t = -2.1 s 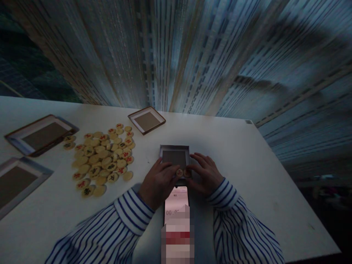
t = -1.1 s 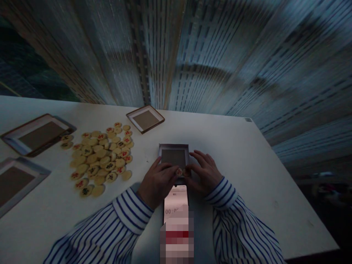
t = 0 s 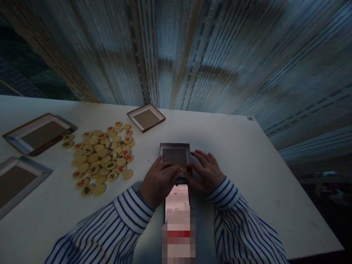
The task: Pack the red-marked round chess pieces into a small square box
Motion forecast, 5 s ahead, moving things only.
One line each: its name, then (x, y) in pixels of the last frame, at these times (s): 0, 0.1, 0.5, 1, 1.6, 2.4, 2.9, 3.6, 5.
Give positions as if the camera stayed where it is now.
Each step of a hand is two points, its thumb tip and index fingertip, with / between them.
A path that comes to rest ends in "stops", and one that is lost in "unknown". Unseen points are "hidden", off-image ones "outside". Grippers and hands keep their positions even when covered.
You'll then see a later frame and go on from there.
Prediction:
left hand: (178, 173)/(181, 168) (178, 174)/(181, 168) (178, 174)/(181, 167) (162, 166)/(165, 157) (159, 166)/(162, 158) (125, 189)/(128, 184) (74, 183)/(79, 176) (81, 179)/(88, 173) (76, 182)/(85, 176)
right hand: (187, 177)/(188, 170) (187, 178)/(188, 170) (187, 177)/(188, 169) (188, 175)/(186, 160) (186, 171)/(188, 153) (194, 161)/(192, 159) (153, 174)/(151, 168) (118, 169)/(120, 162) (126, 168)/(126, 165)

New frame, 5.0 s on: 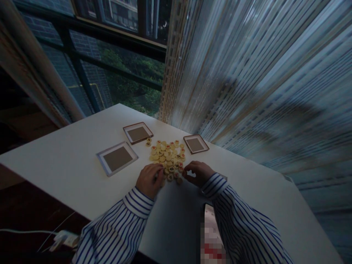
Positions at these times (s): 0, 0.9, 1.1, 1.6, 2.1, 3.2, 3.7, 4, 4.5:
left hand: (162, 171)/(164, 169) (158, 177)/(159, 172) (160, 181)/(160, 174) (159, 181)/(159, 174) unknown
right hand: (185, 175)/(184, 173) (186, 178)/(189, 180) (187, 177)/(189, 179) (178, 182)/(181, 180) (182, 180)/(181, 179) (182, 188)/(179, 185) (180, 188)/(181, 187) (180, 188)/(179, 180) (177, 177)/(177, 175)

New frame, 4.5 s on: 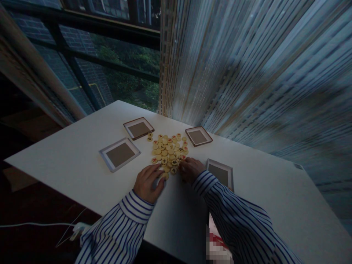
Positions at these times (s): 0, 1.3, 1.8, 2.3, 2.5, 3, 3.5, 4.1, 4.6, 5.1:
round wooden chess piece with red character: (180, 167) (191, 181) (201, 183) (218, 180) (223, 180) (225, 182) (227, 181) (221, 183) (217, 182) (217, 183)
left hand: (162, 178)/(164, 171) (189, 180)/(189, 178) (201, 178)/(200, 177) (218, 176)/(215, 175) (222, 178)/(220, 175) (222, 180)/(222, 180) (215, 178)/(216, 178) (214, 178)/(216, 177) (215, 178)/(217, 177) (214, 181)/(215, 179)
right hand: (180, 170)/(180, 169) (190, 185)/(192, 184) (200, 186)/(204, 183) (219, 186)/(220, 180) (223, 185)/(225, 181) (223, 188)/(224, 179) (227, 185)/(226, 179) (220, 186)/(221, 181) (218, 185)/(217, 182) (217, 185)/(217, 183)

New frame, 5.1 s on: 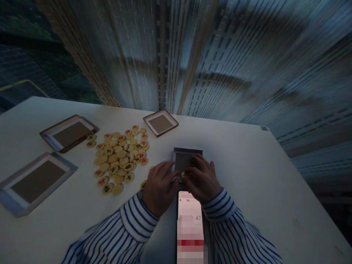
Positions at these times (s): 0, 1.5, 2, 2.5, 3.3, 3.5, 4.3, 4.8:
right hand: (185, 178)/(185, 174) (186, 183)/(186, 176) (193, 185)/(192, 169) (200, 186)/(199, 172) (197, 185)/(195, 173) (197, 185)/(194, 174) (197, 185)/(195, 173) (199, 183)/(198, 166)

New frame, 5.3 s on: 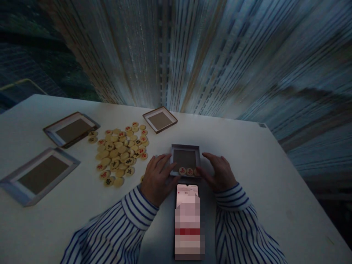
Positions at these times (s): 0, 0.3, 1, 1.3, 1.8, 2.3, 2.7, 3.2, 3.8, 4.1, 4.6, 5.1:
round wooden chess piece with red character: (105, 175) (105, 175) (105, 175) (105, 175) (105, 175) (104, 176) (106, 176) (104, 175) (104, 183) (124, 194) (136, 200) (149, 199)
left hand: (177, 175)/(177, 164) (173, 179)/(173, 169) (128, 194)/(130, 187) (110, 197)/(113, 188) (86, 193)/(93, 182) (97, 182)/(103, 175) (100, 181)/(104, 174) (99, 180)/(103, 173) (98, 189)/(94, 180) (117, 202)/(115, 191) (131, 211)/(128, 198) (141, 210)/(142, 197)
right hand: (199, 167)/(202, 154) (199, 165)/(200, 157) (181, 173)/(179, 168) (166, 180)/(162, 175) (148, 189)/(144, 181) (143, 190)/(137, 185) (141, 191)/(135, 186) (143, 193)/(136, 187) (141, 189)/(136, 188) (133, 199)/(130, 192) (135, 210)/(131, 201) (149, 213)/(144, 201)

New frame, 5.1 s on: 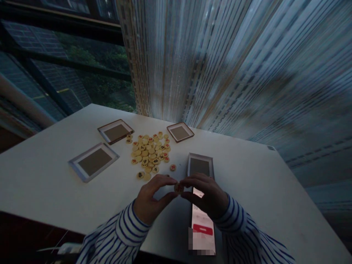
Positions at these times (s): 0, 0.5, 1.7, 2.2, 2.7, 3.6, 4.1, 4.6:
round wooden chess piece with red character: (179, 188) (185, 188) (195, 172) (197, 168) (194, 171) hidden hidden hidden
left hand: (176, 193)/(176, 183) (181, 191)/(183, 185) (193, 172)/(194, 171) (186, 173)/(188, 169) (187, 178)/(191, 171) (186, 177)/(190, 170) (186, 176)/(190, 170) (189, 178)/(190, 172)
right hand: (182, 195)/(178, 186) (189, 194)/(186, 186) (194, 177)/(193, 171) (197, 171)/(197, 168) (194, 172)/(194, 170) (190, 173)/(192, 174) stops

